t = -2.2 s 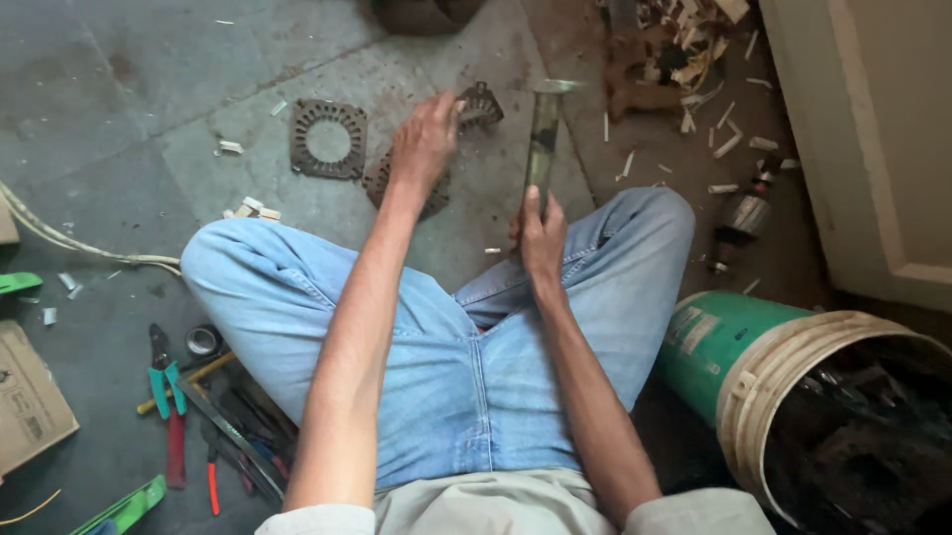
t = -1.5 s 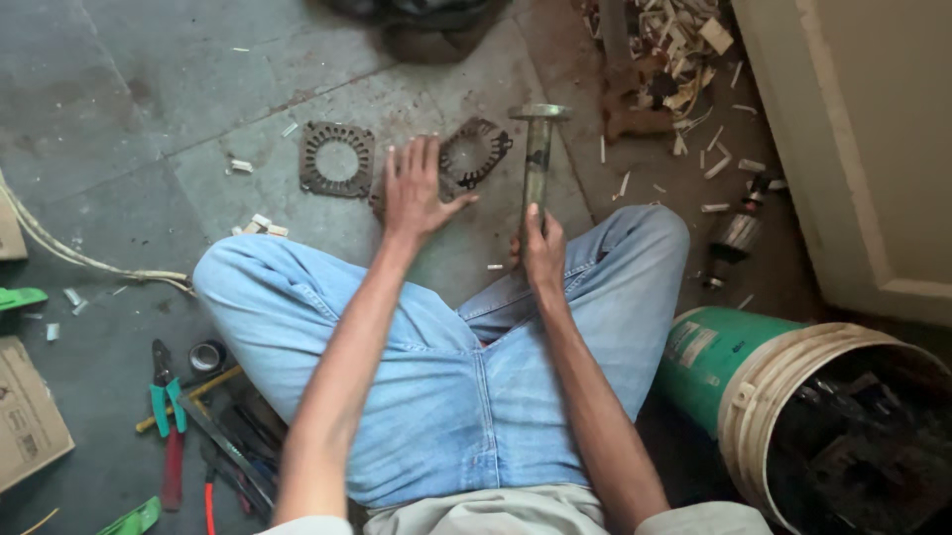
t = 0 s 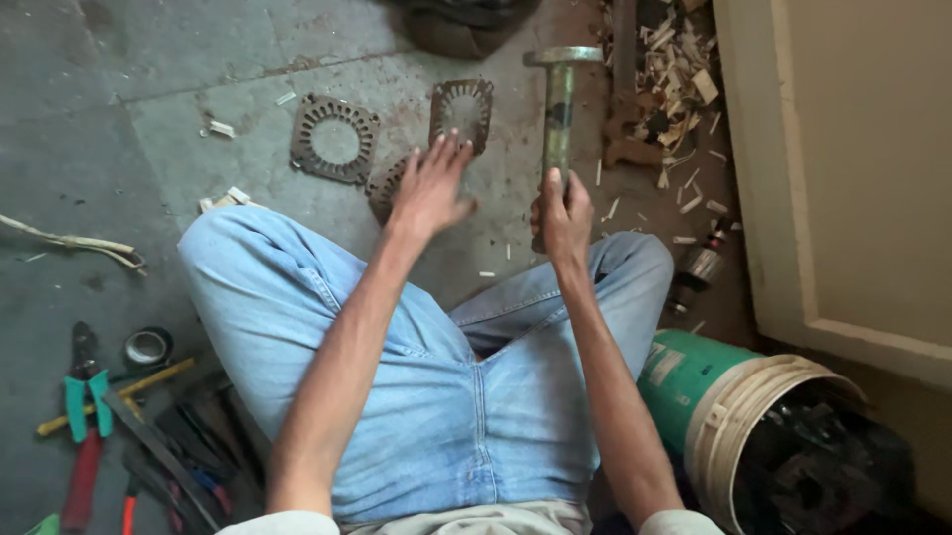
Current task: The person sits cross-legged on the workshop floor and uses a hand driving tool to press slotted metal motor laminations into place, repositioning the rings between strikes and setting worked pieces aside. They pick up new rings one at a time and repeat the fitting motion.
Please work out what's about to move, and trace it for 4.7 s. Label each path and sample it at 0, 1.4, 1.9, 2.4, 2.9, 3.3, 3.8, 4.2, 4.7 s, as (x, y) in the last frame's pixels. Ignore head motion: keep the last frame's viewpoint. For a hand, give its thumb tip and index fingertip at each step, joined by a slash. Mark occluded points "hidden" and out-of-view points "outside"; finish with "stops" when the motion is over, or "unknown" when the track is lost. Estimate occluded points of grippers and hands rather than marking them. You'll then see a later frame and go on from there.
metal driving tool with flat round head: (558, 134) (498, 130) (530, 120) (542, 122) (505, 131) (483, 136) (529, 123) (520, 120) (511, 119)
left hand: (475, 207)/(467, 143) (483, 224)/(469, 163) (492, 221)/(480, 163) (492, 219)/(481, 158) (484, 199)/(484, 147) (479, 191)/(482, 166) (492, 219)/(483, 149) (491, 222)/(480, 155) (485, 203)/(484, 156)
right hand: (554, 175)/(545, 195) (499, 159)/(506, 182) (523, 158)/(526, 181) (542, 155)/(531, 186) (501, 165)/(522, 177) (488, 186)/(506, 177) (530, 152)/(538, 170) (510, 165)/(525, 173) (505, 159)/(512, 177)

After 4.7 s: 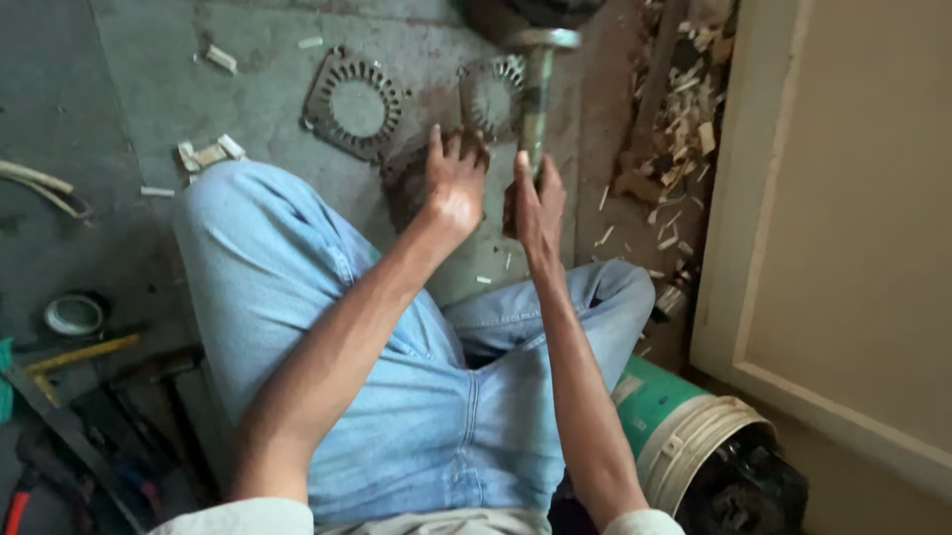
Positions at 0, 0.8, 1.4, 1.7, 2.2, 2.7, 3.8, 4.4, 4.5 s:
metal driving tool with flat round head: (534, 116) (559, 238) (495, 224) (486, 221) (527, 232) (530, 134) (533, 131) (505, 130) (494, 122)
bent slotted metal lamination: (495, 95) (493, 97) outside outside (529, 106) (510, 110) (516, 117) (523, 109) (523, 109)
dark grey cloth: (528, 12) (528, 12) (528, 12) outside (563, 21) (533, 34) stops
left hand: (478, 190)/(488, 141) (488, 166)/(498, 101) (486, 9)/outside (490, 6)/outside (508, 166)/(503, 110) (470, 206)/(487, 130) (487, 177)/(485, 128) (471, 173)/(448, 129) (473, 168)/(449, 111)
right hand: (520, 156)/(518, 174) (555, 260)/(530, 267) (495, 254)/(480, 266) (487, 251)/(473, 264) (521, 259)/(500, 269) (534, 166)/(523, 181) (531, 163)/(532, 185) (502, 162)/(517, 182) (499, 155)/(508, 177)

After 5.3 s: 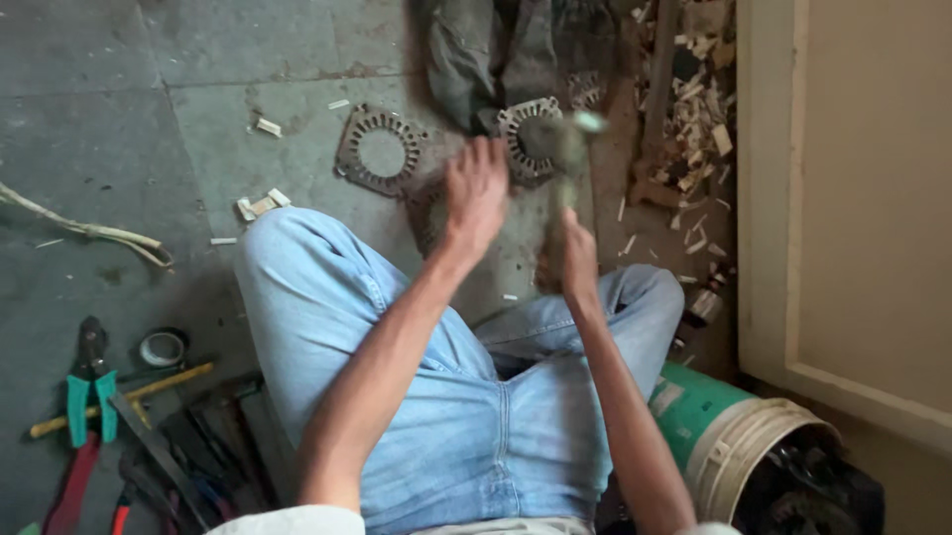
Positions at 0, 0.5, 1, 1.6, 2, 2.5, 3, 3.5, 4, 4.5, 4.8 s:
metal driving tool with flat round head: (565, 190) (612, 246) (586, 232) (568, 211) (560, 215) (545, 207) (554, 214) (538, 228) (512, 218) (492, 205) (499, 213)
bent slotted metal lamination: (533, 138) (520, 136) (503, 125) (501, 121) (502, 122) (505, 114) (507, 97) (505, 103) (452, 125) (406, 199) (396, 174)
left hand: (508, 188)/(496, 143) (524, 127)/(525, 117) (487, 135)/(465, 153) (483, 130)/(460, 148) (481, 129)/(458, 142) (486, 122)/(463, 142) (481, 105)/(469, 127) (493, 116)/(475, 139) (444, 136)/(442, 164) (386, 168)/(379, 149) (374, 161)/(360, 178)
right hand: (574, 211)/(551, 239) (615, 265)/(575, 276) (583, 266)/(555, 278) (558, 241)/(540, 256) (552, 237)/(534, 265) (550, 228)/(531, 254) (556, 237)/(535, 259) (546, 243)/(516, 265) (500, 226)/(491, 245) (501, 242)/(524, 214) (504, 250)/(537, 222)

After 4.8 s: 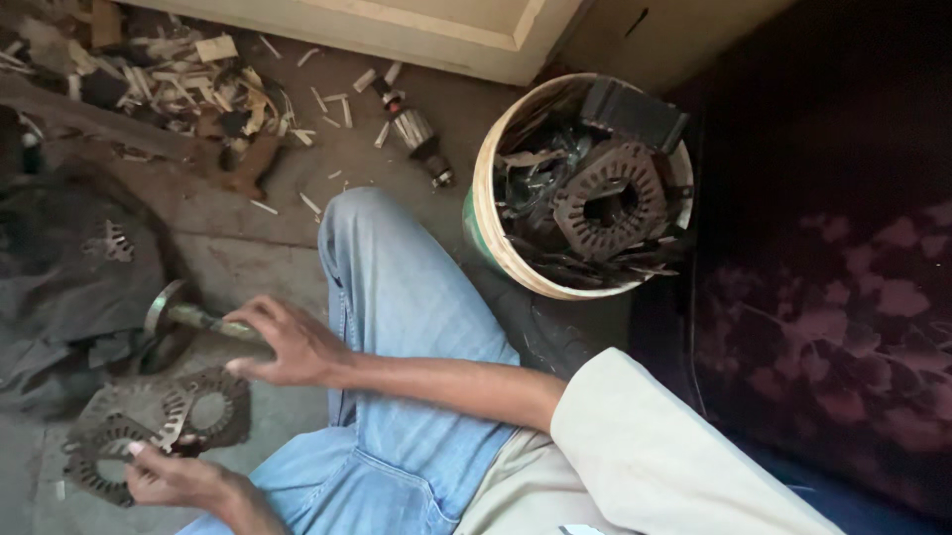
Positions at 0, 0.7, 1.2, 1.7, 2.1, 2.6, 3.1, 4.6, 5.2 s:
metal driving tool with flat round head: (226, 328) (210, 334) (203, 333) (199, 333) (205, 325) (199, 328) stops
bent slotted metal lamination: (156, 424) (309, 387) (252, 343) (243, 347) (250, 338) (271, 281) (291, 226) (271, 257) (269, 263)
thick motor stator core: (632, 114) (632, 114) (644, 132) (637, 131) (707, 84) (379, 263) (286, 380) (298, 374) (179, 407)
left hand: (132, 446)/(163, 447) (358, 338)/(326, 336) (681, 139)/(642, 99) (672, 139)/(642, 117) (694, 52)/(666, 78) (274, 283)/(305, 258) (223, 407)/(245, 384) (251, 415)/(262, 379) (116, 470)/(145, 410)
right hand: (226, 374)/(220, 315) (236, 309)/(215, 332) (308, 274)/(273, 299) (335, 280)/(295, 298) (373, 259)/(329, 277) (358, 250)/(318, 257) (308, 198)/(256, 204) (272, 233)/(239, 240) (268, 239)/(232, 240)

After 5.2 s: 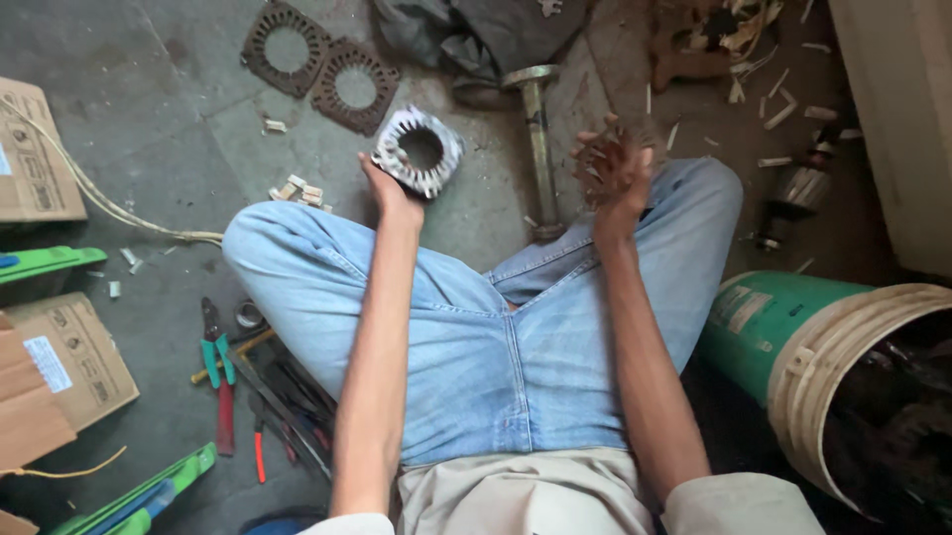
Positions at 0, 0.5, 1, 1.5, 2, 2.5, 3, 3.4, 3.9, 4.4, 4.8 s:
metal driving tool with flat round head: (538, 149) (538, 149) (538, 149) (538, 149) (538, 149) (544, 145) (505, 169) (506, 166) (496, 162) (498, 161) (511, 157)
bent slotted metal lamination: (614, 163) (448, 170) (449, 167) (469, 182) (445, 172) (446, 168) (454, 168) stops
thick motor stator core: (416, 150) (448, 174) (456, 175) (446, 172) stops
left hand: (347, 134)/(397, 123) (424, 156)/(427, 157) (450, 177)/(433, 179) (434, 167)/(430, 169) (468, 183)/(394, 140) (450, 163)/(392, 148) (428, 151)/(410, 165) stops
right hand: (651, 156)/(612, 119) (468, 206)/(513, 119) (465, 219)/(495, 141) (483, 182)/(504, 149) (480, 185)/(492, 164) (526, 173)/(548, 154) (519, 186)/(538, 205) (516, 187)/(537, 198) (508, 182)/(538, 191) (513, 173)/(543, 181) (520, 172)/(544, 175)

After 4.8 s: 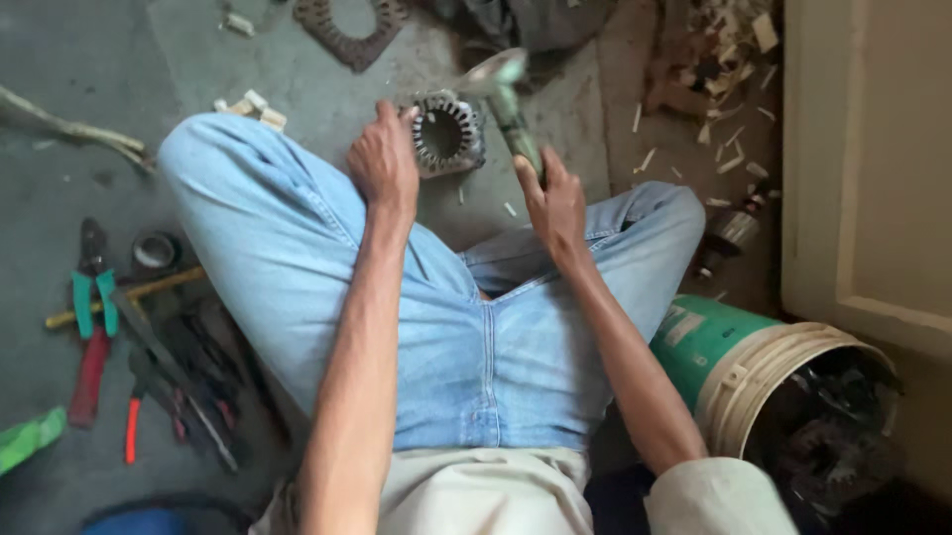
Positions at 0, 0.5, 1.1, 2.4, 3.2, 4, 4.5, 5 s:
metal driving tool with flat round head: (519, 137) (513, 135) (511, 131) (504, 133) (522, 118) (511, 121) (518, 131) (572, 133)
bent slotted metal lamination: (442, 132) (445, 129) (439, 120) (438, 109) (437, 99) (432, 92) (428, 74) (477, 143)
thick motor stator core: (445, 137) (445, 137) (445, 137) (445, 137) (445, 137) (445, 137) (445, 137) (446, 111)
left hand: (409, 113)/(387, 124) (413, 108)/(388, 121) (406, 94)/(383, 110) (407, 86)/(389, 100) (404, 78)/(384, 92) (401, 76)/(384, 84) (399, 63)/(387, 70) (419, 147)/(423, 130)
right hand: (518, 156)/(535, 166) (517, 154)/(528, 175) (513, 151)/(532, 165) (508, 150)/(521, 173) (522, 135)/(525, 157) (514, 143)/(523, 168) (527, 144)/(522, 178) (581, 148)/(545, 180)

